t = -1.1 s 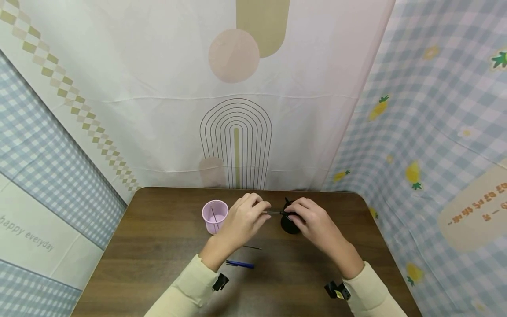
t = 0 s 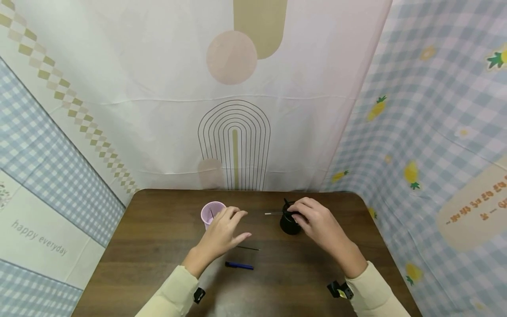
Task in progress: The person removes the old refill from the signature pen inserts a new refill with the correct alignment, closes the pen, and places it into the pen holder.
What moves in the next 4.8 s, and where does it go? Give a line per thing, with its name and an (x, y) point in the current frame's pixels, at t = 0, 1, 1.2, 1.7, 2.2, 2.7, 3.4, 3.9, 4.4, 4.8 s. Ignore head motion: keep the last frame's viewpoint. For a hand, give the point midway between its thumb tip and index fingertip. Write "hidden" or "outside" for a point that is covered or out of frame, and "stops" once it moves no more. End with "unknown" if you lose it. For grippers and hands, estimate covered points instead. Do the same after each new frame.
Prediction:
blue pen barrel: (239, 266) (239, 266) (239, 266) (243, 267) (244, 267) (243, 267) (244, 252) (244, 243) (244, 234) (243, 223)
left hand: (251, 224) (249, 253) (248, 258) (246, 265) (244, 265) (243, 265) (243, 251) (240, 242) (242, 233) (241, 223)

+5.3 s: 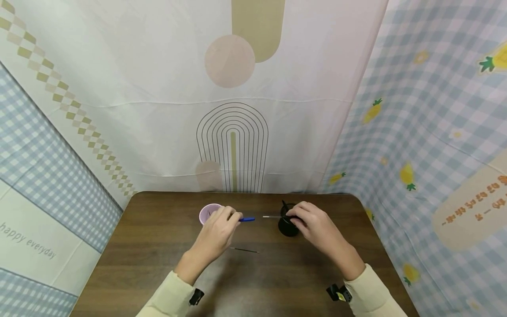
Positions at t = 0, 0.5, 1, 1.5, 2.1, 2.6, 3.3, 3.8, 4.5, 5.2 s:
blue pen barrel: (244, 219) (250, 219) (256, 219) (260, 218) stops
left hand: (242, 219) (244, 216) (247, 219) (253, 217) (255, 219) stops

